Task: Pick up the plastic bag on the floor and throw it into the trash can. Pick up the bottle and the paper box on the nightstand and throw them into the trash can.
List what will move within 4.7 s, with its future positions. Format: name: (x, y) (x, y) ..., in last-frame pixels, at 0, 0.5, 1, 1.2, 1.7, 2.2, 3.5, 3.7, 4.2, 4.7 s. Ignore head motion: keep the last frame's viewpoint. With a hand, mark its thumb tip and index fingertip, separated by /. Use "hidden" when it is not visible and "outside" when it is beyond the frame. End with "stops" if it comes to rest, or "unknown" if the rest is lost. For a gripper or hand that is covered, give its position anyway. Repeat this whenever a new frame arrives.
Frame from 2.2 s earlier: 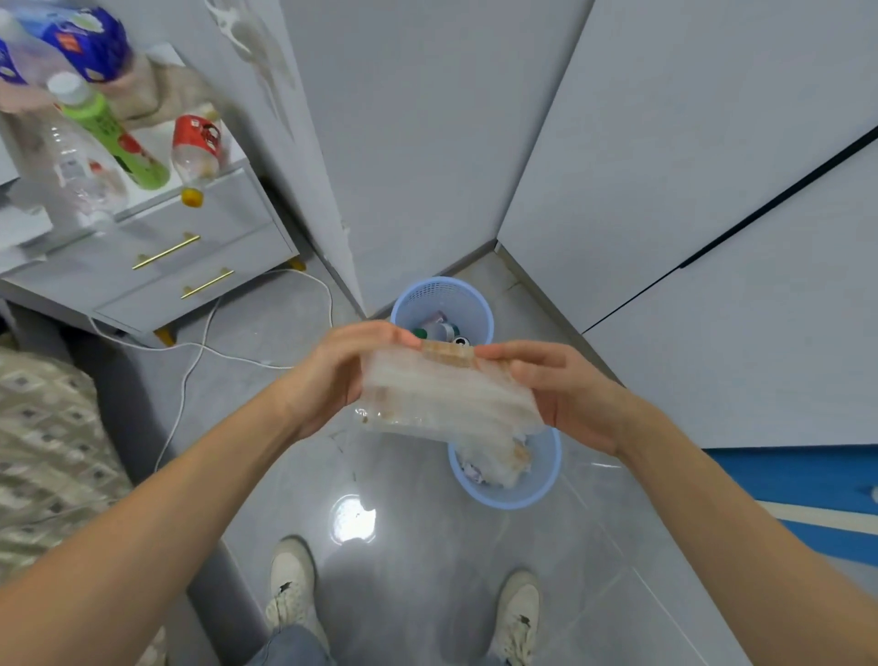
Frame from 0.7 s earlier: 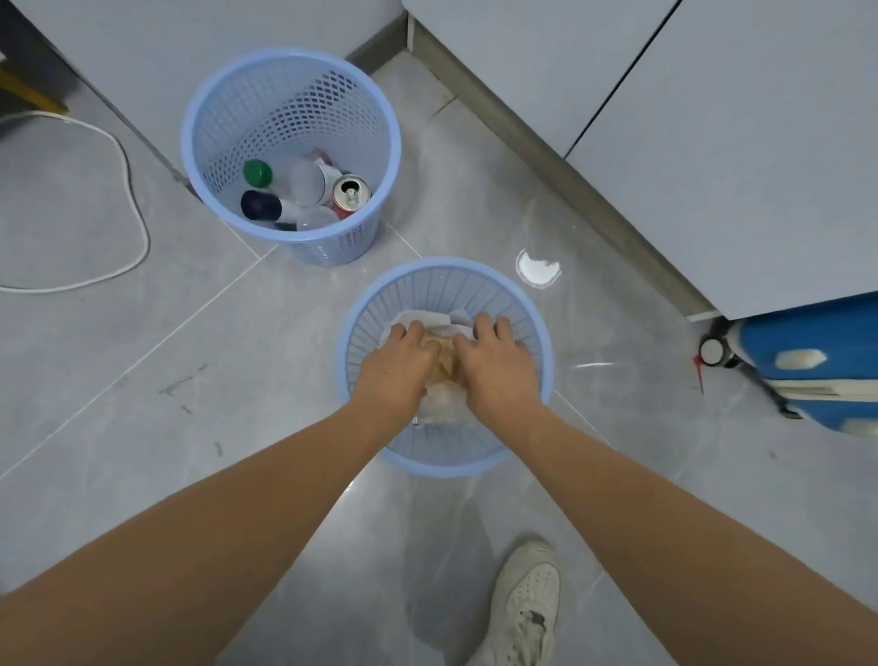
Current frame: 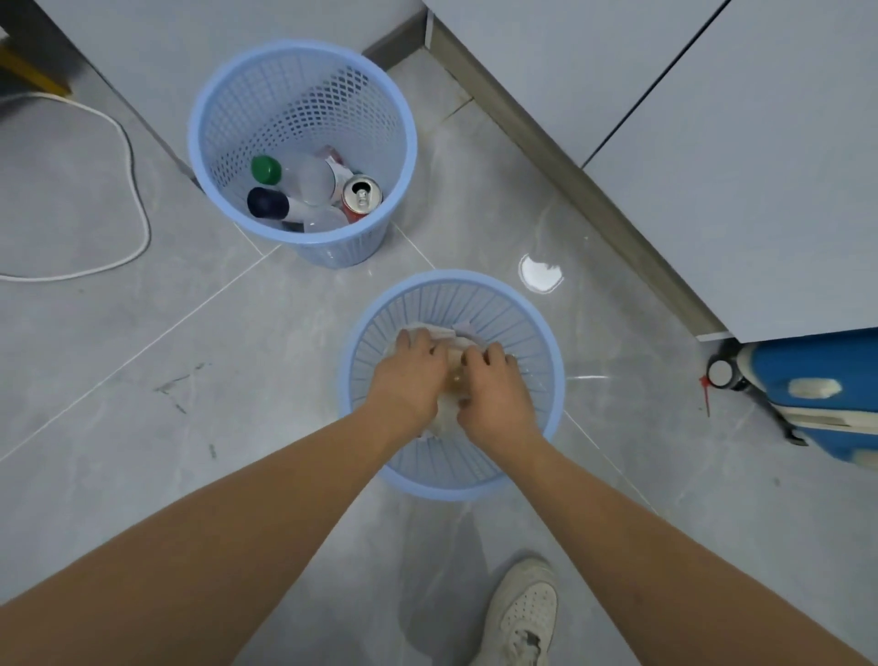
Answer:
green bottle with white cap: hidden hidden hidden hidden hidden hidden hidden hidden (320, 93) (344, 134)
clear water bottle with white cap: hidden hidden hidden hidden hidden hidden hidden hidden (207, 32) (280, 118)
left hand: (422, 423)/(431, 351) (392, 307)/(392, 290) unknown
right hand: (471, 400)/(468, 366) (484, 310)/(470, 263) unknown

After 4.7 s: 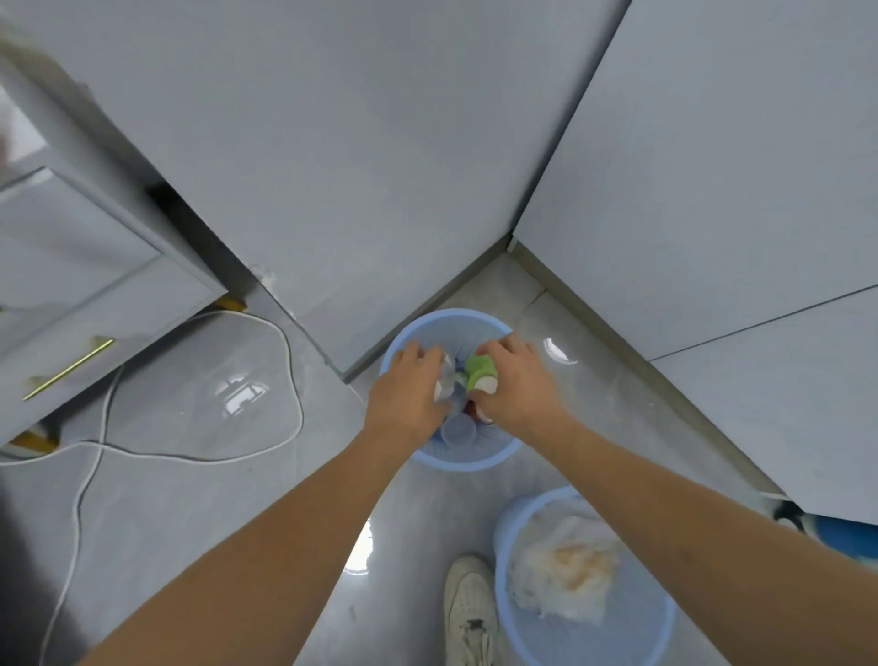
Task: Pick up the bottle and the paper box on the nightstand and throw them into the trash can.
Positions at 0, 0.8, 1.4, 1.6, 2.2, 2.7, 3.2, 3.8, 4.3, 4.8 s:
green bottle with white cap: (480, 373) (470, 391) stops
clear water bottle with white cap: (444, 379) (422, 378) (404, 377) stops
ribbed clear water bottle with white cap: outside outside outside outside outside (222, 476) (439, 370) (452, 365) (446, 371) (446, 371)
red-label bottle with yellow cap: outside outside outside outside outside (421, 456) (498, 378) (498, 392) stops
right hand: (473, 396)/(483, 364) outside outside outside unknown

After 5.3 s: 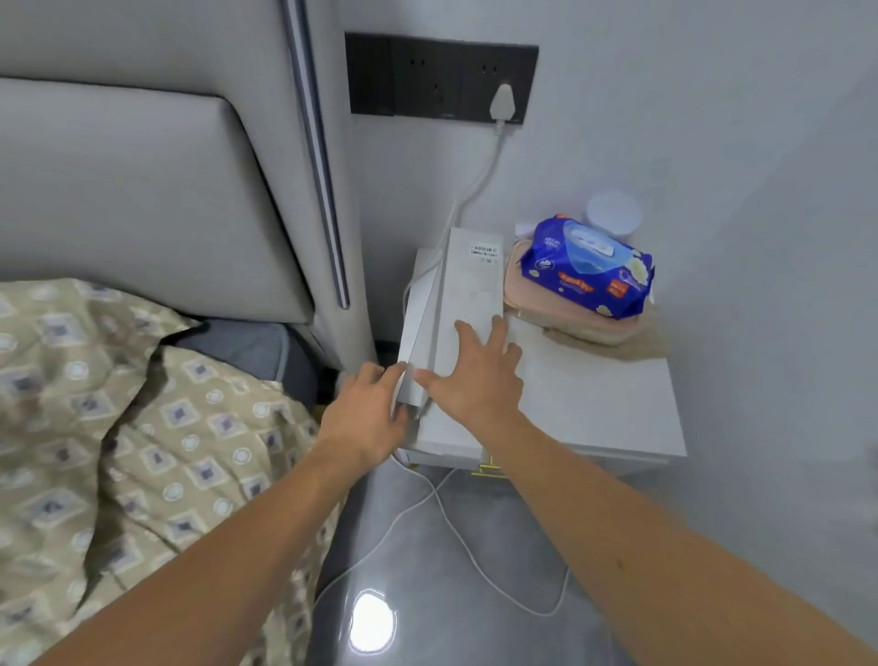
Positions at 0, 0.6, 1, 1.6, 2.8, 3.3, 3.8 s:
long white paper box: (469, 309) (481, 341) (507, 382) outside outside outside outside
long white paper box: (418, 330) (435, 354) (428, 400) outside outside outside outside
left hand: (405, 402)/(403, 360) (475, 391)/(432, 358) (457, 459)/(413, 414) outside outside outside outside
right hand: (416, 369)/(459, 324) (490, 415)/(496, 342) (510, 498)/(527, 405) outside outside outside outside

